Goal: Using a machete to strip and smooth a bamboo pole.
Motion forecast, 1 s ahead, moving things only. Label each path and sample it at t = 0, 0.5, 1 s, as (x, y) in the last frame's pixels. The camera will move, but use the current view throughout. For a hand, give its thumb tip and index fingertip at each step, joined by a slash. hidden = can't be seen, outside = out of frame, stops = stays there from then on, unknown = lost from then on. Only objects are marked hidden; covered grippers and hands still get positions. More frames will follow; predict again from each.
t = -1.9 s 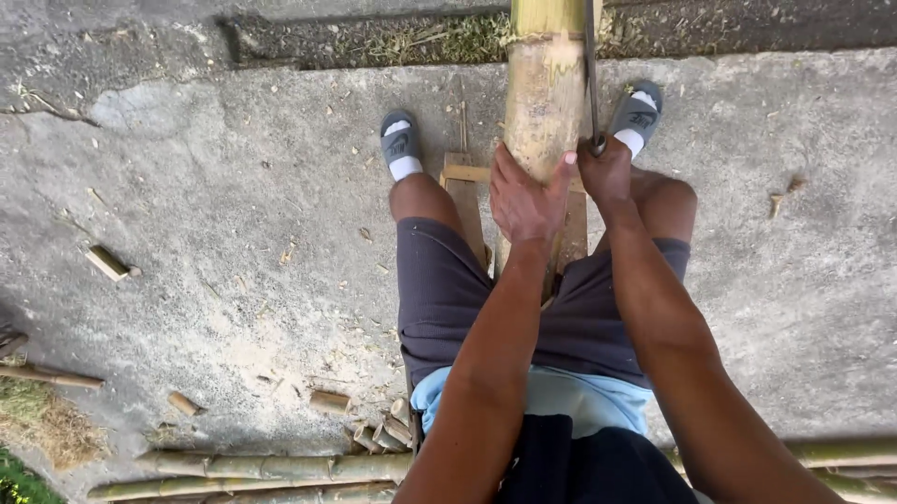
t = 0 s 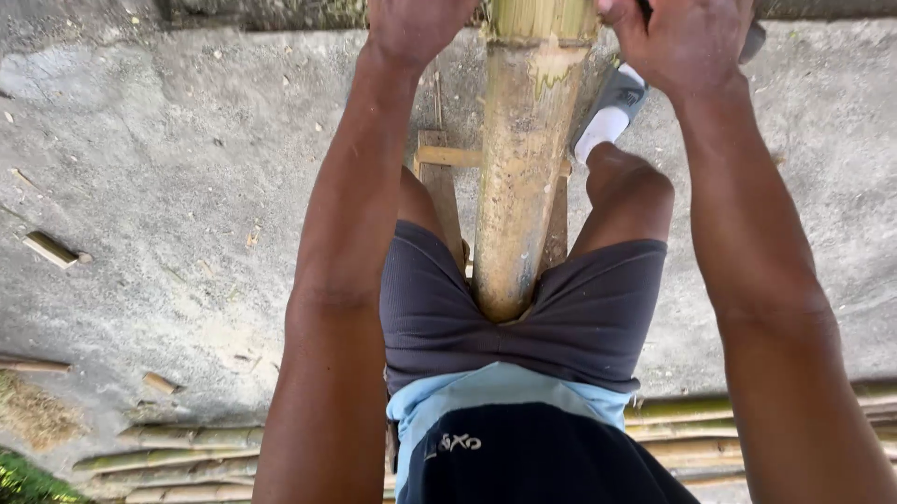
machete: hidden (553, 58) outside
right hand: (614, 28)/(639, 25) (597, 67)/(644, 83) (609, 41)/(647, 59)

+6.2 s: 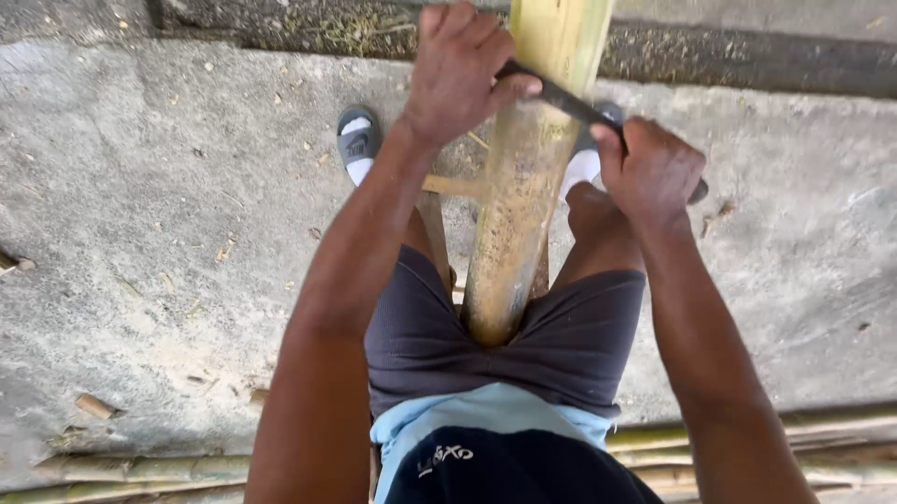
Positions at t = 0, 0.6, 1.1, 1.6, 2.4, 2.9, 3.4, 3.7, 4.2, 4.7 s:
machete: (563, 101) (582, 23) (567, 82) (567, 91) (546, 98) (542, 150) (540, 135) (545, 19) (537, 143) (539, 165)
right hand: (604, 114)/(633, 141) (610, 75)/(650, 106) (605, 103)/(638, 132) (602, 115)/(642, 143) (632, 96)/(648, 114) (625, 126)/(647, 143) (621, 120)/(644, 138) (631, 37)/(653, 28) (627, 133)/(635, 151) (613, 152)/(633, 172)

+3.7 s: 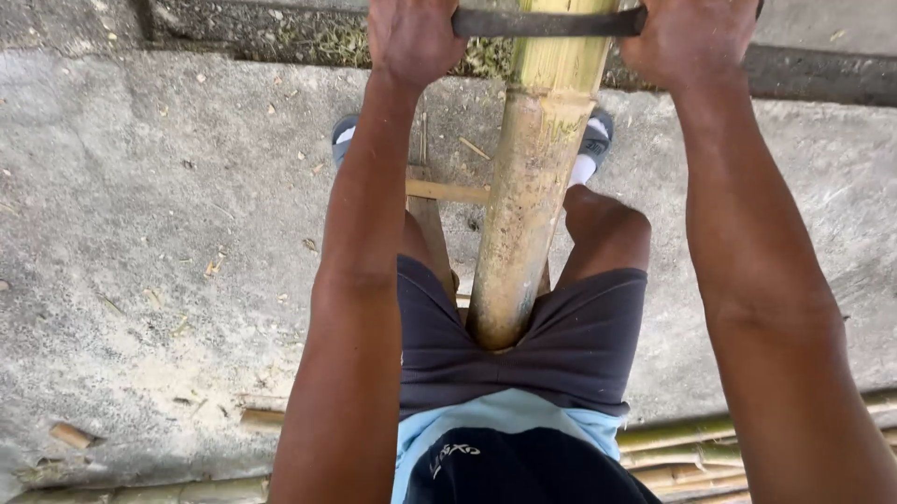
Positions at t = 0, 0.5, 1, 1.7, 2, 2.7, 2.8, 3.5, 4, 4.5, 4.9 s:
machete: (552, 24) (544, 142) (547, 162) (550, 112) (540, 149) (528, 193) (522, 241) (529, 186) (541, 93) (529, 188) (525, 208)
left hand: (451, 31)/(445, 26) (465, 110)/(446, 132) (477, 128)/(453, 142) (461, 79)/(448, 97) (460, 116)/(446, 132) (458, 164)/(446, 173) (456, 215)/(445, 219) (462, 176)/(451, 178) (469, 68)/(441, 87) (461, 158)/(446, 178) (456, 187)/(450, 188)
right hand: (631, 41)/(652, 32) (629, 131)/(638, 147) (617, 149)/(637, 168) (628, 109)/(639, 134) (611, 138)/(622, 159) (594, 175)/(604, 203) (583, 228)/(594, 245) (588, 192)/(601, 200) (616, 100)/(623, 116) (593, 171)/(606, 201) (577, 209)/(588, 218)

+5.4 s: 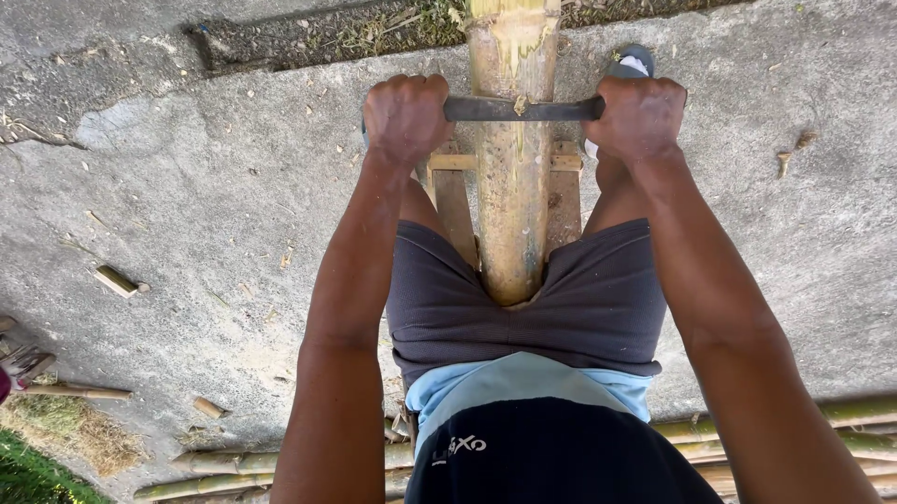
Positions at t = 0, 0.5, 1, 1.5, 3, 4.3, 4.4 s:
machete: (524, 111) (529, 41) (535, 126) (539, 29) (540, 24) (527, 129) (531, 92)
left hand: (441, 99)/(432, 108) (432, 28)/(423, 40) (455, 116)/(444, 128) (436, 24)/(430, 39) (442, 17)/(436, 27) (445, 120)/(434, 129) (441, 88)/(431, 98)
right hand: (597, 100)/(611, 115) (615, 31)/(623, 40) (607, 110)/(631, 132) (640, 28)/(643, 20) (647, 16)/(659, 20) (610, 100)/(628, 117) (616, 68)/(636, 84)

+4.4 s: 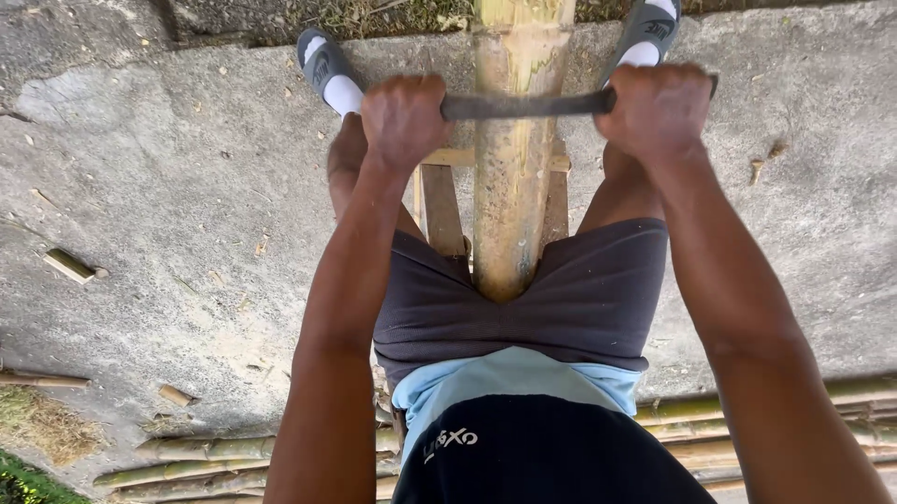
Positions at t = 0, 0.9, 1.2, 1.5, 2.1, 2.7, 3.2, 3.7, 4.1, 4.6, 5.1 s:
machete: (530, 106) (541, 57) (534, 181) (535, 84) (530, 139) (523, 168) (537, 67) (534, 87) (525, 156) (529, 100) (539, 100)
left hand: (439, 97)/(428, 107) (439, 41)/(432, 54) (457, 158)/(443, 172) (444, 72)/(434, 89) (448, 126)/(438, 129) (442, 149)/(436, 151) (440, 47)/(434, 53) (446, 63)/(436, 78) (452, 131)/(439, 139) (442, 74)/(437, 80) (447, 81)/(444, 85)
right hand: (614, 88)/(633, 106) (639, 54)/(644, 70) (608, 156)/(620, 178) (615, 79)/(628, 100) (596, 125)/(605, 142) (586, 152)/(598, 164) (618, 57)/(628, 84) (617, 78)/(622, 105) (588, 138)/(598, 153) (601, 90)/(607, 111) (600, 95)/(609, 112)

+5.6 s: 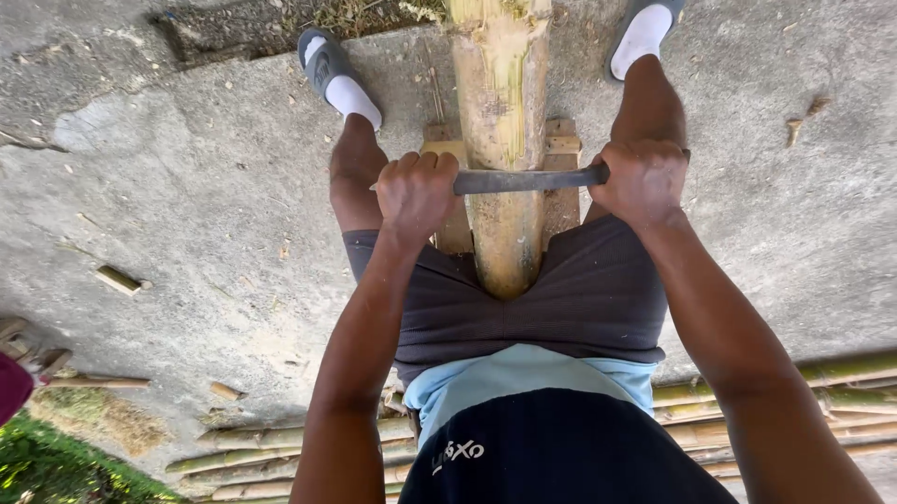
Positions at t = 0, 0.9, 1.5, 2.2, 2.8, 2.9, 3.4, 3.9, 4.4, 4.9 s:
machete: (530, 181) (552, 154) (540, 52) (546, 70) (545, 151) (543, 138) (533, 41) (529, 19) (547, 92) (539, 109)
left hand: (442, 172)/(438, 179) (474, 135)/(457, 158) (432, 36)/(428, 53) (443, 60)/(436, 79) (472, 135)/(451, 154) (468, 121)/(449, 144) (434, 39)/(427, 56) (435, 38)/(422, 64) (451, 97)/(443, 120) (461, 121)/(451, 136)
right hand: (598, 155)/(605, 165) (634, 129)/(654, 143) (645, 22)/(660, 27) (650, 43)/(675, 66) (628, 129)/(651, 141) (630, 112)/(654, 133) (636, 17)/(661, 32) outside (647, 47)/(684, 41) (625, 47)/(663, 41)

